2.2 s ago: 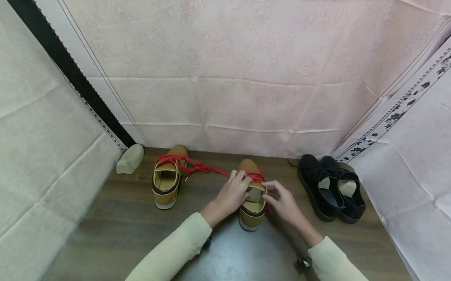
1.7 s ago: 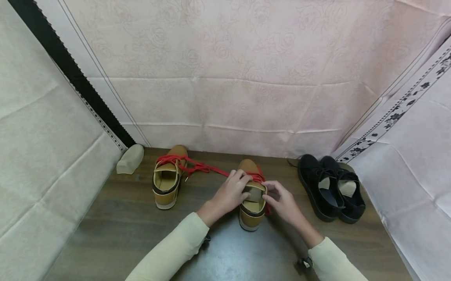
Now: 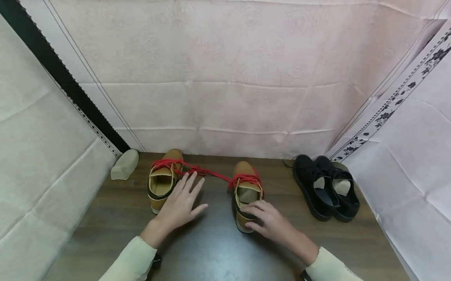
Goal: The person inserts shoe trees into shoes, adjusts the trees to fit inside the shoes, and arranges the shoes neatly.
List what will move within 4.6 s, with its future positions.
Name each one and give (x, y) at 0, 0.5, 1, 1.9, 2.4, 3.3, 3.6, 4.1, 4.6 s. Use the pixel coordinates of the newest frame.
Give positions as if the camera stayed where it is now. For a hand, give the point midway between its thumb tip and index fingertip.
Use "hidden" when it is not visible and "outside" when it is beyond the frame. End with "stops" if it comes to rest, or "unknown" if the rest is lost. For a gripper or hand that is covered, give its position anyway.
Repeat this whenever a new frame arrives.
tan shoe with red laces: (247, 197) (248, 196) (250, 196) (265, 193) (270, 193) (281, 191) (284, 190) (287, 188) (289, 188)
right hand: (242, 218) (240, 218) (245, 218) (261, 213) (268, 213) (280, 210) (283, 209) (288, 208) (293, 208)

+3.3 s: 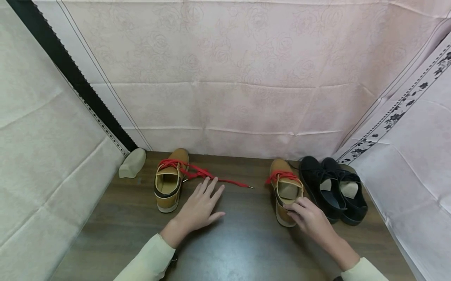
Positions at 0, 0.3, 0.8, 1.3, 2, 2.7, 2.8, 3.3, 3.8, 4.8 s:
tan shoe with red laces: (286, 192) (289, 191) (292, 189) (294, 189) stops
right hand: (285, 211) (288, 210) (293, 210) (298, 209) (298, 209) (294, 204) (293, 202) (275, 198) (260, 198) (242, 198)

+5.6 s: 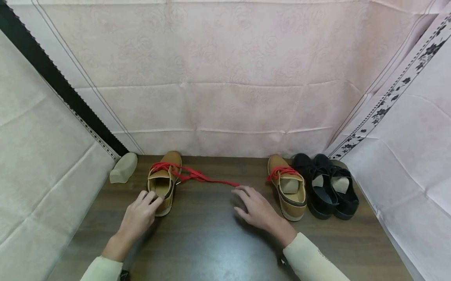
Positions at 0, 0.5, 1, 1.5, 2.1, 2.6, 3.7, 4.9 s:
tan shoe with red laces: (163, 183) (167, 183) (171, 184) (180, 184) (185, 186) (192, 186) (204, 189) (221, 192)
left hand: (156, 200) (159, 202) (164, 203) (175, 204) (182, 204) (190, 204) (204, 207) (224, 212)
right hand: (232, 200) (233, 200) (232, 201) (232, 202) (219, 200) (212, 197) (217, 196) (233, 195)

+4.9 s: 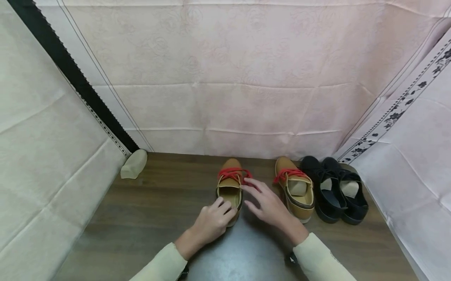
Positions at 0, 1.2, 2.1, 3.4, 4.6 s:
tan shoe with red laces: (230, 190) (239, 197) stops
left hand: (232, 210) (243, 220) (244, 223) (230, 205) (190, 185)

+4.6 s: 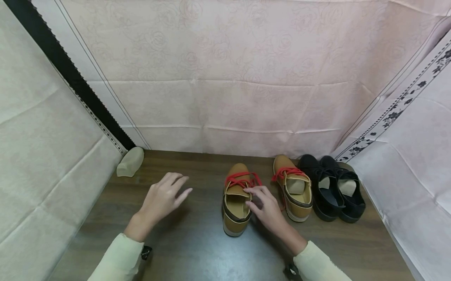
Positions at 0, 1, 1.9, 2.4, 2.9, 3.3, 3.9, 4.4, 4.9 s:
beige shoe tree: (130, 162) (130, 162) (133, 160) (133, 160) (132, 160) (132, 160) (132, 160) (134, 161) (140, 162)
left hand: (188, 184) (158, 174) (134, 165) (131, 164) (128, 165) (127, 165) (127, 166) (128, 166) (133, 167)

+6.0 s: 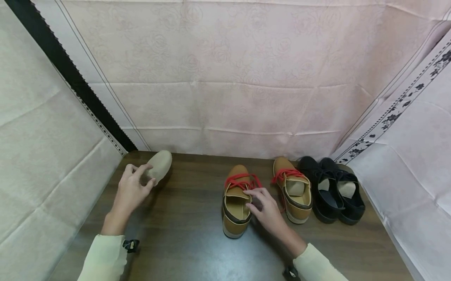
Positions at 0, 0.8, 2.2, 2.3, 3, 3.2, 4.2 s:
beige shoe tree: (159, 166) (178, 173) (204, 192) (207, 194) (215, 200) (218, 203) (227, 208)
left hand: (151, 174) (166, 177) (189, 185) (191, 186) (203, 192) (207, 194) (224, 204)

